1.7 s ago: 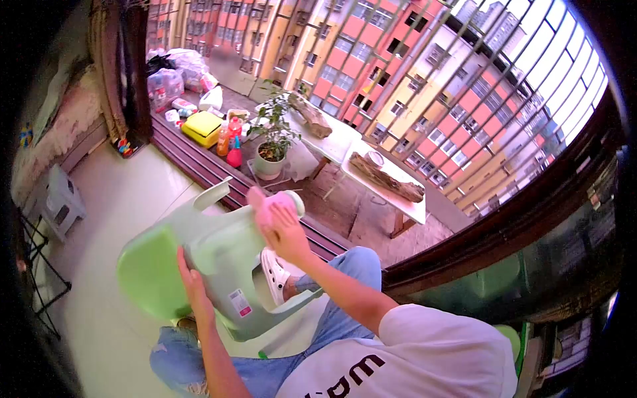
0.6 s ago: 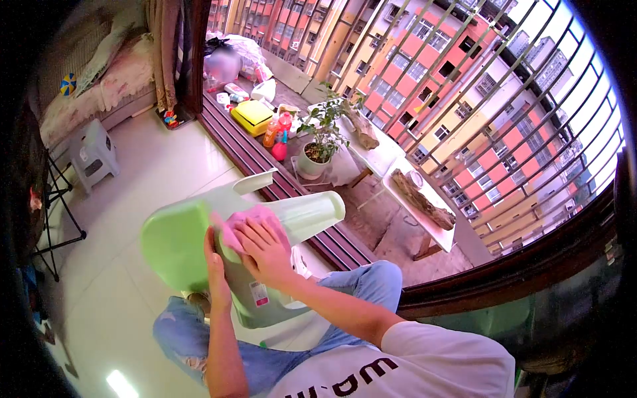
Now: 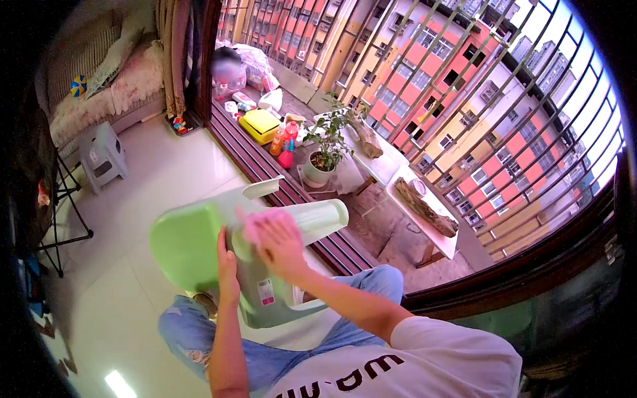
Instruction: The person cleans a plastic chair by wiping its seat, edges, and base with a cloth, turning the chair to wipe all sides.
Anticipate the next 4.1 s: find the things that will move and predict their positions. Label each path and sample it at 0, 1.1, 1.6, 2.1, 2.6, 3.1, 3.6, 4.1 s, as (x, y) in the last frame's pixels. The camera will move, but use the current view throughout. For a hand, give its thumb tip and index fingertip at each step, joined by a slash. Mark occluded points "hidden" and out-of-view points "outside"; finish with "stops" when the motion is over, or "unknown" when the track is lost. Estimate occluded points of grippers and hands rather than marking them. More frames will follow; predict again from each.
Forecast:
pink cloth: (267, 224) (300, 215) (256, 229) (281, 218) (317, 212) (262, 227) (269, 224) (328, 207)
right hand: (265, 243)/(263, 229) (291, 238)/(291, 221) (249, 255)/(245, 234) (274, 240)/(273, 222) (307, 227)/(311, 211) (259, 253)/(254, 234) (263, 248)/(262, 228) (313, 225)/(317, 212)

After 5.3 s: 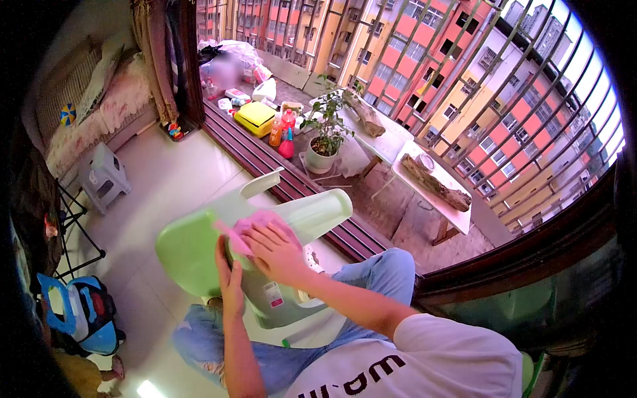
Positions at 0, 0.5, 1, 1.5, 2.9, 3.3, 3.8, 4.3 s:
pink cloth: (258, 228) (299, 209) (302, 209) (251, 231) (264, 226) (305, 210) (261, 228) (313, 207)
left hand: (239, 261)/(220, 238) (239, 262)/(219, 237) (241, 260)/(221, 236) (239, 262)/(217, 241) (246, 263)/(220, 238) (252, 261)/(227, 237) (251, 262)/(222, 240) (251, 266)/(226, 240)
right hand: (254, 256)/(247, 236) (294, 233)/(293, 213) (297, 231)/(296, 214) (246, 261)/(238, 240) (261, 251)/(257, 231) (300, 232)/(298, 214) (253, 256)/(246, 237) (303, 231)/(303, 214)

